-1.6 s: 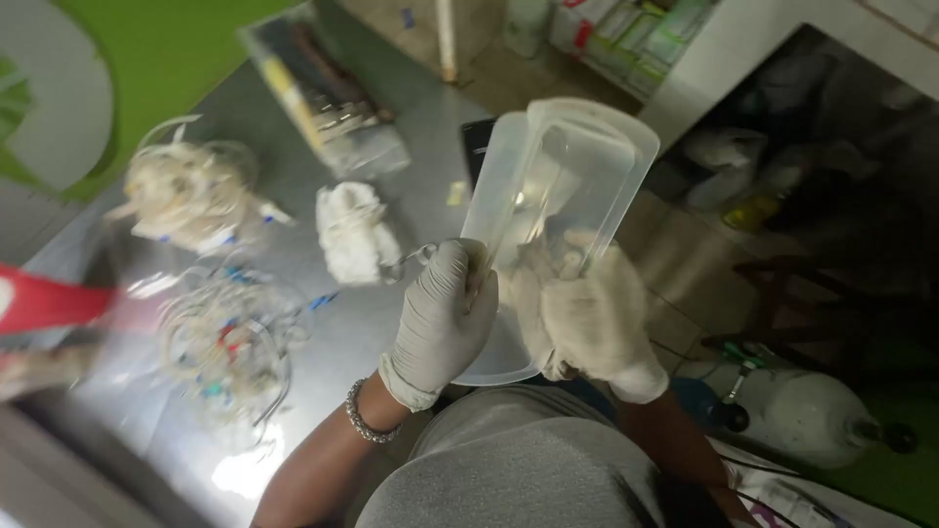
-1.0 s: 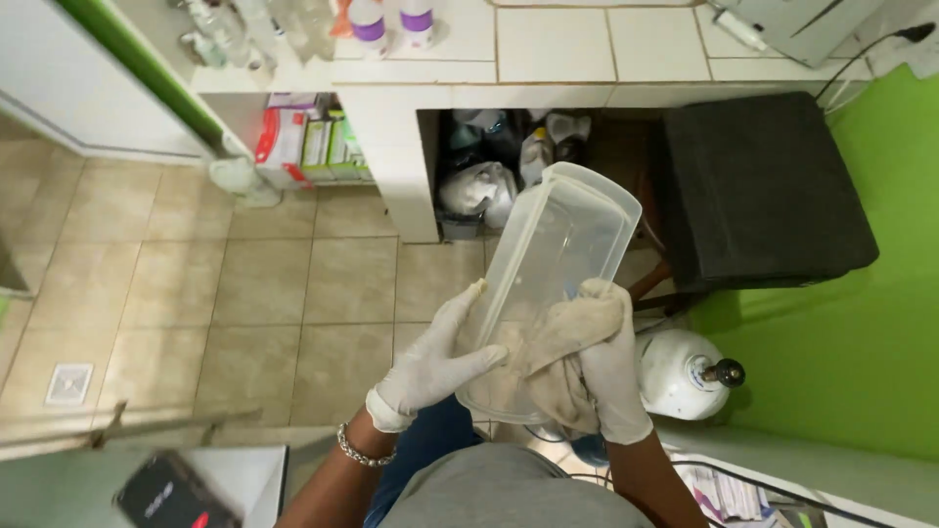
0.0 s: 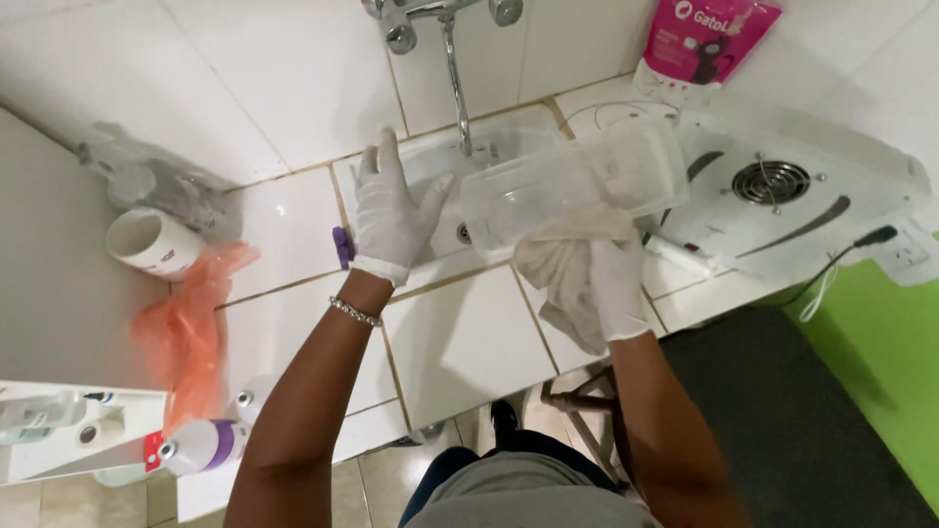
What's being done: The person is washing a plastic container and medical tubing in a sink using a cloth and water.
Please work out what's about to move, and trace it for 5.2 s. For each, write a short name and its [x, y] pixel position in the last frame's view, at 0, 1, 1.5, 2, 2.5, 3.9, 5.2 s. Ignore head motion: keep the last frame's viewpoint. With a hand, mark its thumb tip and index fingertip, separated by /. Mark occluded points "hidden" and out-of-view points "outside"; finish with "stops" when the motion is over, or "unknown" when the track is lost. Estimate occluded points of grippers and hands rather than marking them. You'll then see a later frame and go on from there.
clear plastic container: [572, 186] [508, 185] [514, 187] [513, 188] [490, 182] [469, 197] [489, 196]
beige cloth: [565, 267] [511, 249] [515, 248] [519, 252] [527, 249] [479, 193] [494, 189]
chrome tap knob: [398, 34] [395, 35] [402, 46] [397, 60] [397, 60] [397, 60] [400, 51]
left hand: [449, 181]/[387, 132] [420, 19]/[389, 22] [424, 32]/[410, 47] [421, 90]/[370, 84] [438, 204]/[418, 191] [439, 217]/[428, 190] [442, 228]/[431, 203]
right hand: [583, 218]/[603, 201] [536, 214]/[532, 205] [538, 213]/[532, 209] [528, 209]/[537, 207] [530, 198]/[557, 201] [388, 55]/[412, 67] [468, 208]/[479, 211]

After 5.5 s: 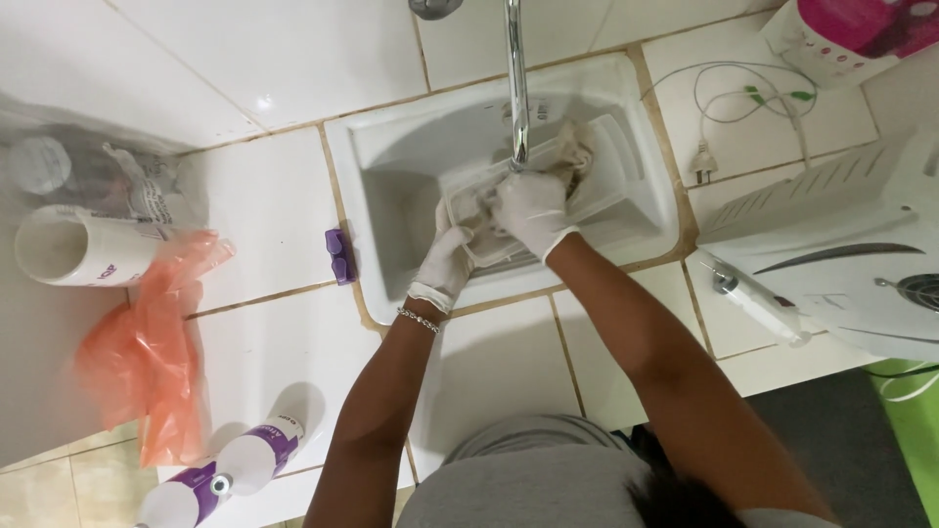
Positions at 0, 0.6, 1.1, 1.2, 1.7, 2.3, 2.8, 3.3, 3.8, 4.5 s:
clear plastic container: [537, 191] [541, 192] [539, 194] [535, 191] [529, 189] [518, 199] [507, 213] [509, 217] [515, 218] [505, 225]
beige cloth: [550, 173] [523, 197] [524, 200] [520, 194] [520, 190] [518, 193] [515, 189] [518, 195] [469, 236] [511, 231]
left hand: [474, 234]/[458, 185] [477, 228]/[460, 183] [468, 228]/[453, 185] [470, 232]/[450, 188] [475, 235]/[451, 189] [464, 257]/[437, 214] [460, 270]/[422, 225] [472, 275]/[431, 225] [482, 260]/[434, 216] [473, 273]/[434, 223]
right hand: [503, 202]/[517, 202] [480, 212]/[463, 191] [479, 214]/[455, 201] [490, 212]/[466, 196] [480, 203]/[485, 175] [483, 225]/[469, 191] [543, 157]/[545, 152] [500, 208]/[524, 175] [471, 255]/[465, 231] [503, 203]/[509, 211]

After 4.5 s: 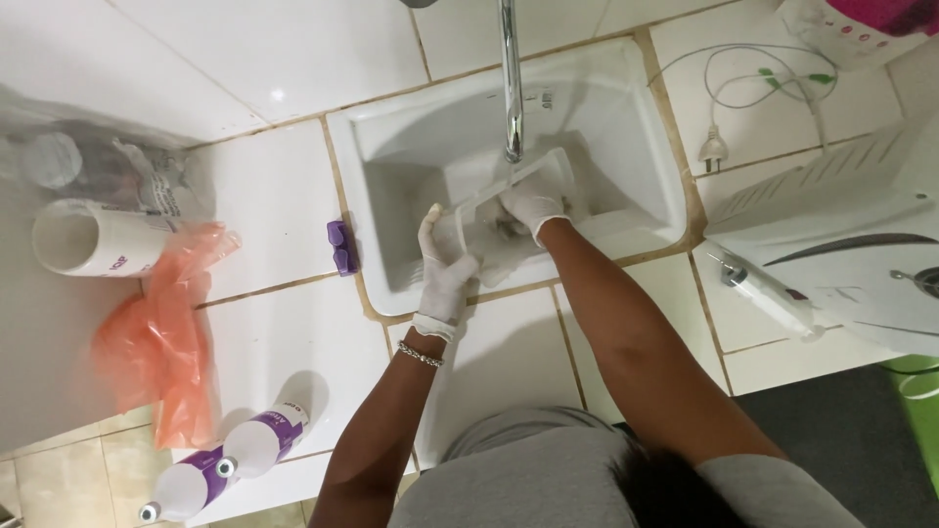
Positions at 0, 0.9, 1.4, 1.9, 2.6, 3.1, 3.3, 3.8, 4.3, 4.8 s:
clear plastic container: [506, 214] [502, 218] [504, 216] [504, 217] [455, 239] [460, 235] [454, 232] [457, 232] [470, 224] [529, 188]
beige cloth: [514, 220] [507, 210] [486, 233] [505, 220] [580, 130] [530, 164] [525, 210] [486, 215] [481, 231] [476, 184]
left hand: [474, 262]/[435, 212] [471, 259]/[430, 209] [473, 254]/[428, 209] [475, 254]/[430, 207] [411, 294]/[367, 256] [427, 292]/[375, 240] [422, 292]/[364, 245] [431, 277]/[385, 232] [443, 266]/[402, 227] [464, 165]/[455, 174]
right hand: [505, 192]/[511, 200] [506, 207]/[512, 205] [468, 225]/[498, 226] [502, 215]/[512, 203] [597, 103]/[594, 92] [496, 161]/[528, 135] [503, 214]/[515, 200] [478, 220]/[479, 197] [443, 241]/[460, 234] [461, 203]/[470, 170]

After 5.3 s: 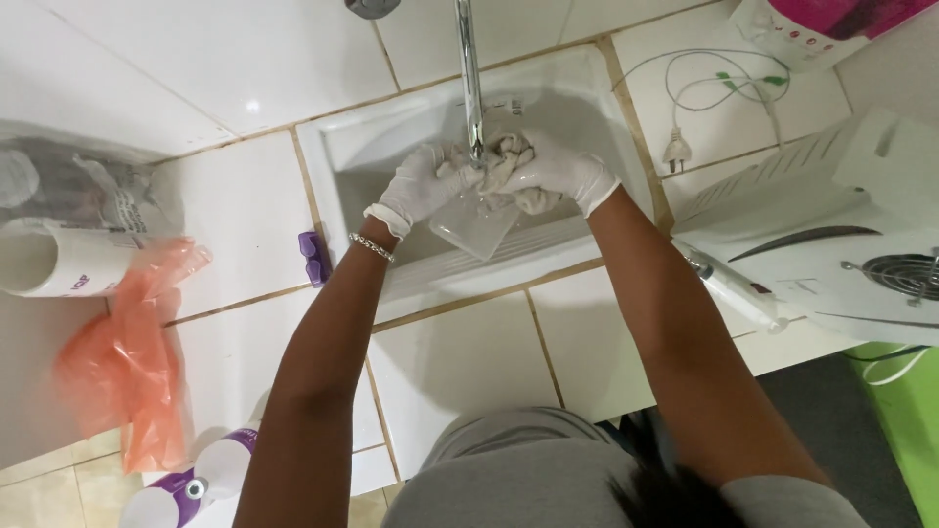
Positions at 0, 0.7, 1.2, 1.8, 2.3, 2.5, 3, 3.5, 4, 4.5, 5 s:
clear plastic container: [477, 213] [434, 207] [466, 198] [453, 209] [453, 211] [450, 216] [447, 219] [451, 215] [455, 230] [465, 242] [464, 246]
beige cloth: [514, 173] [521, 177] [451, 169] [491, 191] [489, 173] [483, 181] [489, 169] [493, 177] [524, 180] [495, 180] [479, 189]
left hand: [482, 170]/[466, 166] [420, 175]/[420, 185] [450, 172]/[457, 182] [430, 197]/[427, 216] [421, 195]/[417, 216] [416, 195]/[415, 215] [406, 204]/[409, 223] [417, 198]/[418, 216] [409, 216]/[412, 250] [419, 254]/[430, 290] [418, 259]/[423, 300]
right hand: [485, 192]/[475, 153] [495, 183]/[505, 159] [435, 184]/[450, 160] [471, 185]/[463, 157] [476, 169]/[489, 180] [459, 183]/[464, 181] [473, 172]/[477, 173] [475, 178]/[475, 180] [503, 178]/[506, 186] [475, 187]/[482, 175] [461, 216]/[463, 211]

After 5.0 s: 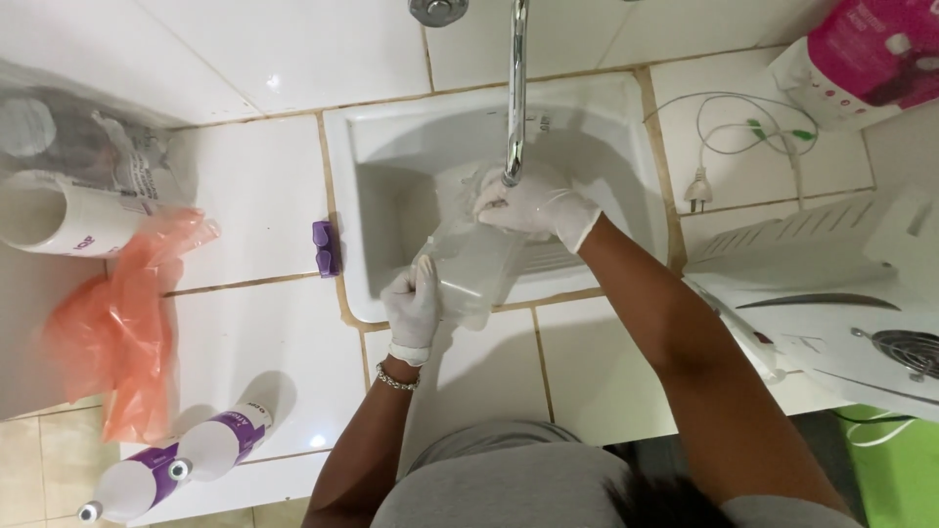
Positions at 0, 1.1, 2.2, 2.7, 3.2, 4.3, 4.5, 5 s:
clear plastic container: [475, 252] [473, 254] [468, 253] [467, 249] [463, 251] [456, 247] [458, 248] [448, 237]
beige cloth: [499, 198] [503, 206] [496, 206] [498, 197] [505, 205] [489, 180] [480, 198] [520, 208]
left hand: [428, 259]/[428, 301] [424, 262]/[419, 305] [419, 258]/[416, 300] [418, 262]/[418, 303] [412, 260]/[413, 304] [406, 261]/[416, 301] [405, 252]/[415, 292] [370, 225]/[394, 254]
right hand: [477, 222]/[479, 217] [476, 214]/[475, 212] [468, 230]/[463, 228] [474, 203]/[475, 197] [479, 212]/[479, 209] [464, 190]/[458, 187] [457, 208]/[454, 207] [494, 186]/[489, 164]

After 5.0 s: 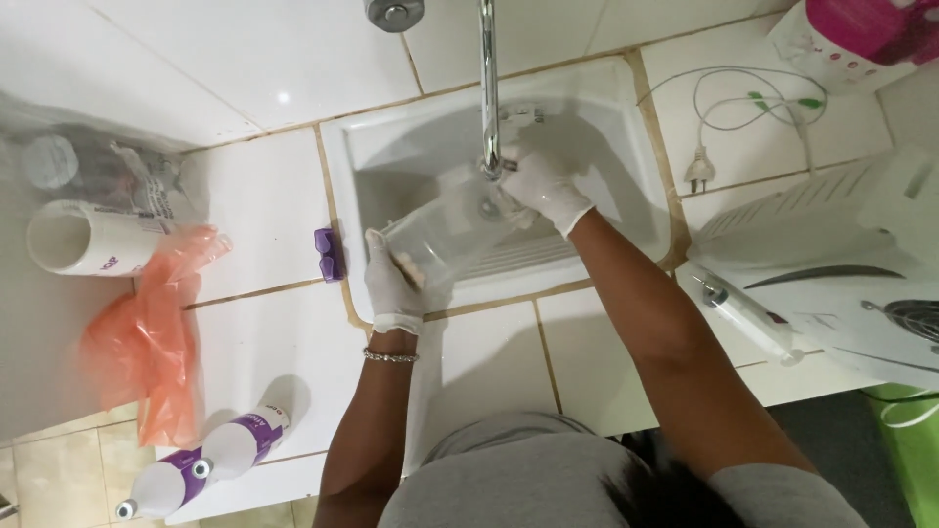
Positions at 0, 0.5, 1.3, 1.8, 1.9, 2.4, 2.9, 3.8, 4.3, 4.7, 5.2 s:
clear plastic container: [448, 232] [451, 215] [441, 246] [493, 217] [495, 213] [530, 149] [517, 166] [499, 214] stops
beige cloth: [514, 198] [504, 210] [536, 199] [566, 201] [570, 196] [599, 168] [589, 185] [488, 197] [500, 193] [493, 215] [498, 220]
left hand: [370, 226]/[395, 252] [384, 237]/[405, 229] [441, 296]/[429, 298] [478, 309]/[466, 314] [441, 292]/[463, 308] [406, 217]/[408, 205] [444, 237]/[434, 189] [431, 216]/[430, 212] [503, 217]/[496, 195] [470, 40]/outside outside/[407, 33]
right hand: [486, 178]/[480, 157] [493, 155]/[496, 149] [514, 163]/[521, 161] [537, 144]/[556, 153] [546, 150]/[560, 146] [597, 110]/[607, 93] [585, 132]/[589, 110] [494, 195]/[494, 183] [492, 165]/[486, 163] [488, 192]/[483, 188] [493, 192]/[491, 186]

